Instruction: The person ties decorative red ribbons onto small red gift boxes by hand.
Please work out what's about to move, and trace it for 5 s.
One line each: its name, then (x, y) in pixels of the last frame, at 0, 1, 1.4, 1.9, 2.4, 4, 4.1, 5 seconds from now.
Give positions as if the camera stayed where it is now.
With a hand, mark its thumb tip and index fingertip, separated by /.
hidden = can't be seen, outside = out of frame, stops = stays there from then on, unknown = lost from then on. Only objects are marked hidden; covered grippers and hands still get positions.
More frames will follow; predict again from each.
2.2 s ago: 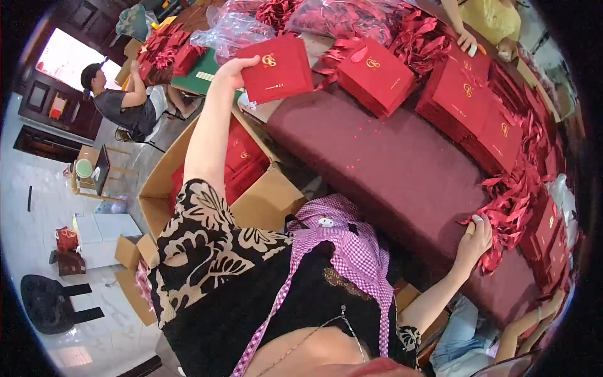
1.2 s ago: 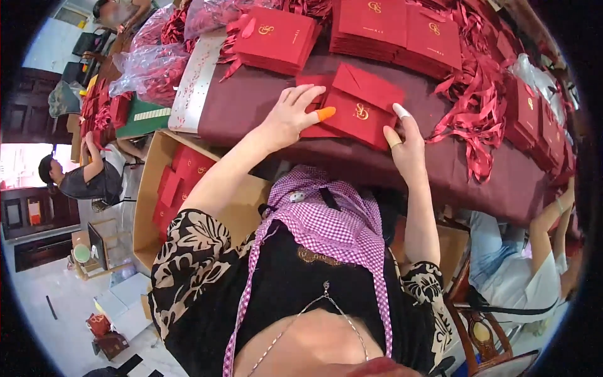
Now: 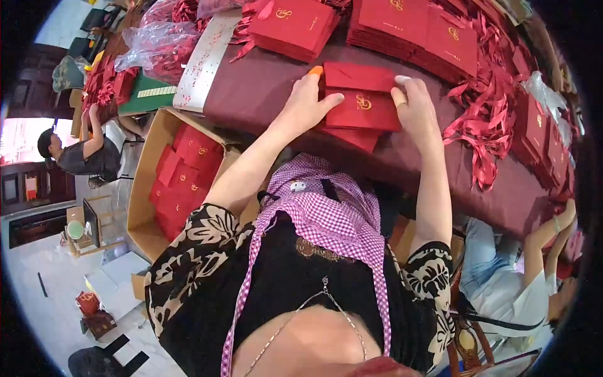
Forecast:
stack of flat red gift bags: (360, 108) (374, 97) (368, 69) stops
red gift bag with gold logo: (363, 98) (352, 94) (353, 102) (359, 111) (363, 118) (359, 123) stops
red satin ribbon: hidden hidden hidden (457, 142) (437, 136) stops
left hand: (339, 100)/(320, 75) (337, 80)/(319, 71) (336, 80)/(323, 65) (347, 88)/(344, 76) (356, 96)/(357, 82) (356, 99)/(360, 87) (356, 99)/(360, 87) (354, 100)/(361, 93)
right hand: (397, 88)/(400, 78) (377, 116)/(385, 109) (437, 144)/(440, 139) (416, 109)/(415, 101) (376, 99)/(381, 96) (370, 98)/(376, 98) stops

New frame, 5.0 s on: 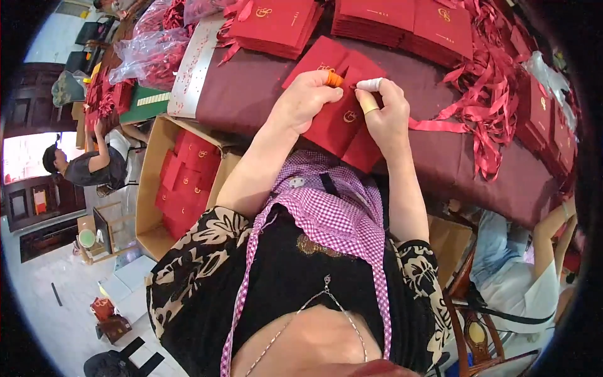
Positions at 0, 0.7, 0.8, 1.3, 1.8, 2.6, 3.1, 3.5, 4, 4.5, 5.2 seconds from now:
red gift bag with gold logo: (351, 121) (350, 122) (351, 124) (368, 117) (369, 118) (370, 123) (365, 121) (372, 122) (376, 111) stops
red satin ribbon: (432, 125) (432, 125) (432, 125) (444, 125) (450, 119) (347, 70) (355, 77) (387, 94) (393, 82) (394, 83) (378, 83)
left hand: (341, 94)/(348, 86) (342, 94)/(347, 84) (343, 93)/(348, 85) (358, 86)/(365, 77) (360, 81)/(363, 74) (308, 56)/(305, 53) (331, 94)/(326, 86) (340, 102)/(332, 95) (340, 95)/(342, 89) (342, 95)/(346, 88) (343, 96)/(349, 86)
right hand: (360, 91)/(363, 88) (359, 92)/(361, 91) (359, 91)/(360, 91) (374, 89)/(384, 84) (385, 79)/(376, 63) (384, 83)/(384, 78) (379, 78)/(375, 71) (432, 92)/(429, 81) (440, 118)/(440, 109) (443, 114)/(442, 99) (362, 111)/(366, 106)

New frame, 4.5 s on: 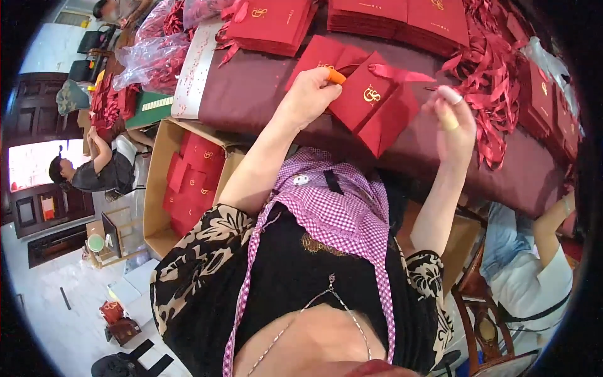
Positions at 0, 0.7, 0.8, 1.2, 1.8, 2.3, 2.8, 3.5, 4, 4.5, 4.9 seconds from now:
red gift bag with gold logo: (375, 104) (373, 101) (373, 101) (373, 100) (377, 92) (380, 85) (380, 89) (375, 98) (373, 111) (372, 140) (388, 135)
red satin ribbon: (391, 74) (375, 74) (375, 74) (375, 74) (379, 72) (374, 70) (383, 71) (380, 73) (363, 86) (344, 102) (356, 89)
left hand: (340, 89)/(345, 82) (342, 90)/(347, 79) (343, 91)/(348, 80) (347, 91)/(351, 81) (345, 92)/(349, 85) (346, 90)/(348, 83) (346, 90)/(350, 83) (350, 97)/(357, 89) (351, 98)/(359, 88) (317, 79)/(323, 67) (311, 77)/(318, 73)
right hand: (443, 103)/(441, 87) (361, 104)/(364, 98) (360, 103)/(363, 98) (359, 103)/(362, 99) (360, 102)/(364, 98) (359, 96)/(362, 94) (362, 97)/(366, 96) (367, 100)/(370, 96) (372, 88)/(362, 72) (389, 115)/(383, 115) (401, 109)/(401, 104)

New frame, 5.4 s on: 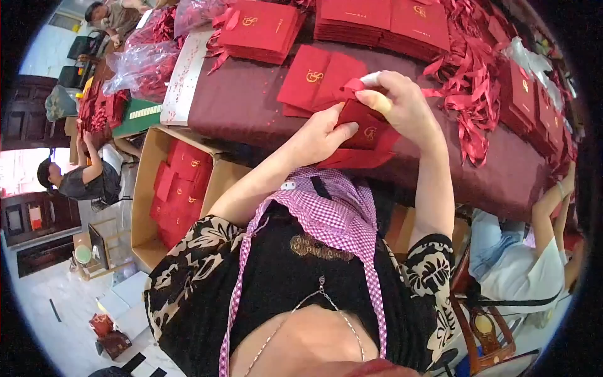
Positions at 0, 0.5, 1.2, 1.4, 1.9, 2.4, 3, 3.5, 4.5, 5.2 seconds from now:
red gift bag with gold logo: (364, 134) (354, 131) (364, 136) (367, 132) (344, 77) (337, 95) (339, 103) (337, 105) (340, 112) (350, 128)
red satin ribbon: (352, 88) (343, 80) (347, 86) (333, 65) (295, 38) (303, 53) (313, 55) (318, 56) (324, 58) (331, 63)
red satin ribbon: hidden hidden hidden hidden hidden hidden (417, 71) (399, 95) (400, 87) (401, 82)
left hand: (355, 125)/(363, 110) (346, 115)/(358, 103) (354, 125)/(366, 111) (354, 116)/(363, 101) (310, 68)/(312, 58) (314, 75)/(304, 64) (324, 82)/(320, 71) (326, 86)/(325, 71) (329, 88)/(332, 75) (337, 90)/(340, 80)
right hand: (364, 90)/(367, 78) (366, 109)/(372, 106) (355, 93)/(358, 84) (354, 78)/(360, 66) (375, 121)/(376, 89) (412, 92)/(415, 80) (361, 86)/(364, 80) (345, 86)/(349, 84) (345, 85)/(353, 85) (357, 93)/(361, 93)

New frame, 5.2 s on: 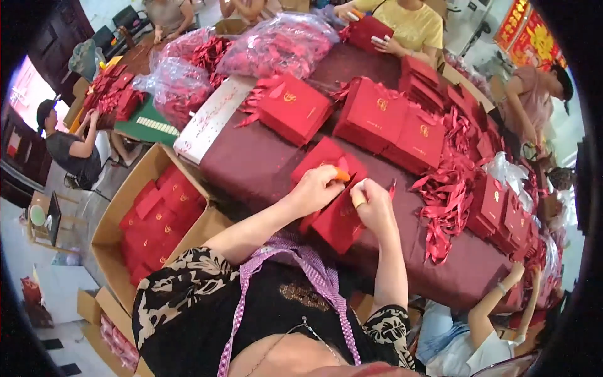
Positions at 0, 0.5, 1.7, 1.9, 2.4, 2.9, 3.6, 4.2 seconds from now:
red gift bag with gold logo: (341, 217) (341, 212) (348, 212) (347, 214) (351, 199) stops
red satin ribbon: (342, 160) (346, 165) (354, 167) (356, 169) (348, 157) stops
red satin ribbon: (392, 189) (394, 187) (360, 205) (359, 206) (361, 192) (369, 205) (359, 186) (359, 182)
left hand: (340, 184)/(345, 176) (341, 186)/(344, 180) (334, 195)/(330, 185) (335, 195)/(333, 184) (328, 186)/(331, 183) (330, 187)/(337, 185) (335, 189)/(341, 185) (336, 191)/(341, 186)
right hand: (355, 190)/(358, 191) (356, 190)/(356, 187) (370, 184)/(367, 179) (375, 183)/(378, 171) (386, 215)/(397, 218) (409, 215)/(415, 208) (344, 208)/(349, 199) (344, 201)/(348, 197)

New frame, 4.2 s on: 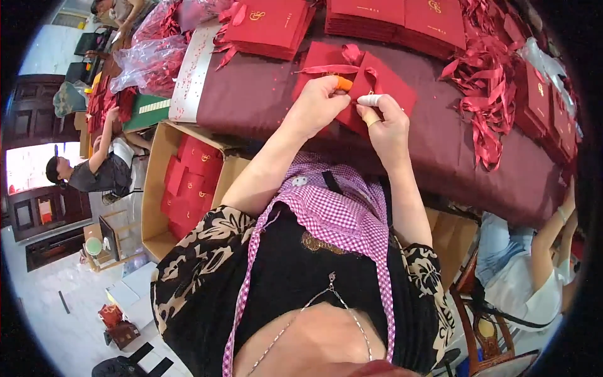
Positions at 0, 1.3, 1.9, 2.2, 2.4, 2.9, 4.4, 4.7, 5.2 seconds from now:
red gift bag with gold logo: (371, 102) (402, 105) (394, 116) (393, 122) (393, 121) (388, 105) (390, 174) (387, 162) (352, 100)
red satin ribbon: (352, 54) (367, 59) (378, 71) (381, 73) (375, 71) (371, 59) (383, 125) (366, 114) (316, 62)
red satin ribbon: (373, 80) (386, 85) (399, 92) (402, 94) (399, 92) (384, 81) (344, 126) (340, 124) (325, 75)
left hand: (348, 97)/(354, 89) (355, 104)/(359, 95) (370, 115)/(378, 105) (368, 120)/(379, 110) (368, 114)/(377, 106) (361, 104)/(370, 96) (312, 79)/(319, 69) (315, 83)/(320, 73) (315, 81)/(320, 63)
right hand: (361, 106)/(364, 100) (366, 117)/(370, 118) (381, 123)/(390, 117) (382, 123)/(390, 121) (380, 126)/(386, 118) (380, 119)/(383, 111) (388, 143)/(404, 140) (379, 124)/(388, 119) (412, 112)/(398, 84)

